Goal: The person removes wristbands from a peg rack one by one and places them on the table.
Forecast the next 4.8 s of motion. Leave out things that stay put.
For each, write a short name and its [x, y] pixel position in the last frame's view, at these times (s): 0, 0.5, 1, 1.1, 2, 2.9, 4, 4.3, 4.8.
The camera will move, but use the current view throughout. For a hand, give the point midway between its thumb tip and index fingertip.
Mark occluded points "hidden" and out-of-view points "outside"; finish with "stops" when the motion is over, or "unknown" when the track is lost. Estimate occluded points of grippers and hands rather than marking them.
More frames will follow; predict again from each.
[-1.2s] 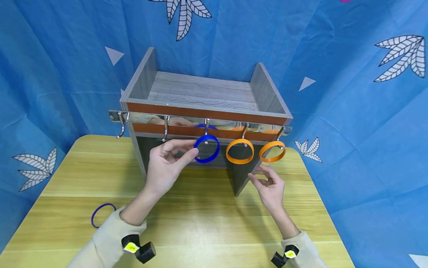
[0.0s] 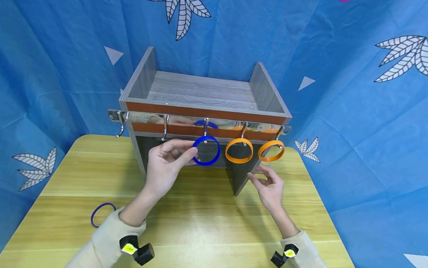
blue wristband: [206, 151] [207, 153] [204, 158] [203, 161] [188, 181] [173, 193] [166, 213] [166, 216] [165, 217]
left hand: [198, 148] [198, 149] [195, 153] [193, 155] [182, 174] [170, 185] [165, 204] [166, 207] [166, 208]

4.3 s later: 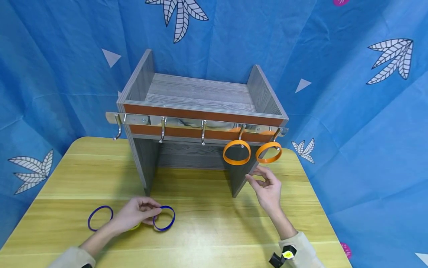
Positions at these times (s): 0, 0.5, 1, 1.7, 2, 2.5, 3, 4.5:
left hand: [164, 209] [164, 210] [164, 211] [162, 212] [160, 209] [166, 197] [179, 186] [216, 155]

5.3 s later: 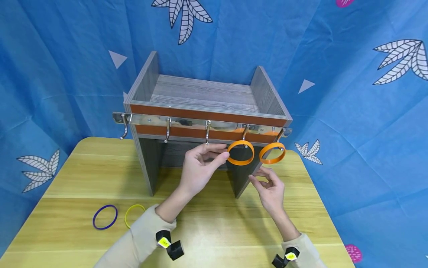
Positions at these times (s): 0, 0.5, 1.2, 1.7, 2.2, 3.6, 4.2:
orange wristband: [240, 153] [243, 153] [245, 154] [244, 153] [243, 155] [229, 171] [219, 185]
left hand: [228, 151] [233, 152] [236, 154] [235, 153] [234, 151] [222, 167] [213, 179]

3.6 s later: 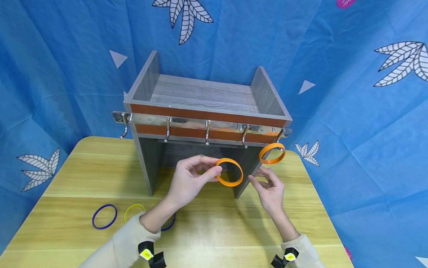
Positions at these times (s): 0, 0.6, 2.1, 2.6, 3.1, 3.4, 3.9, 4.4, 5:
orange wristband: [229, 172] [219, 185] [198, 210] [196, 218] stops
left hand: [222, 168] [213, 179] [196, 202] [195, 209] [195, 213] [196, 213] [195, 213] [191, 210] [176, 199]

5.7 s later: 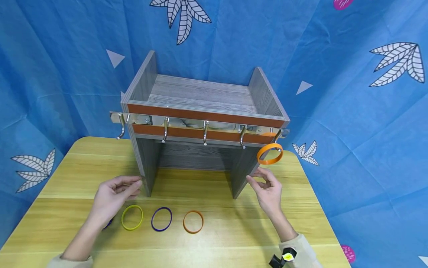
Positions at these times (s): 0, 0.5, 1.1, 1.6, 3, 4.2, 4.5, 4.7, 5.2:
left hand: [143, 181] [137, 172] [139, 163] stops
right hand: [251, 172] [251, 172] [251, 172] [252, 172] [288, 165] [280, 151] [279, 152] [280, 154] [283, 154]

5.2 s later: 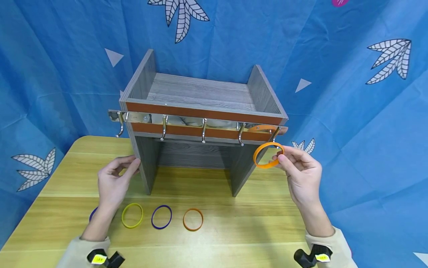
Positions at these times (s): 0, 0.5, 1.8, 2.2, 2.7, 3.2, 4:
orange wristband: [269, 156] [265, 161] [231, 192] [225, 200] [220, 209] [218, 216] [218, 220]
right hand: [281, 153] [276, 157] [241, 187] [233, 195] [227, 203] [225, 209] [224, 212]

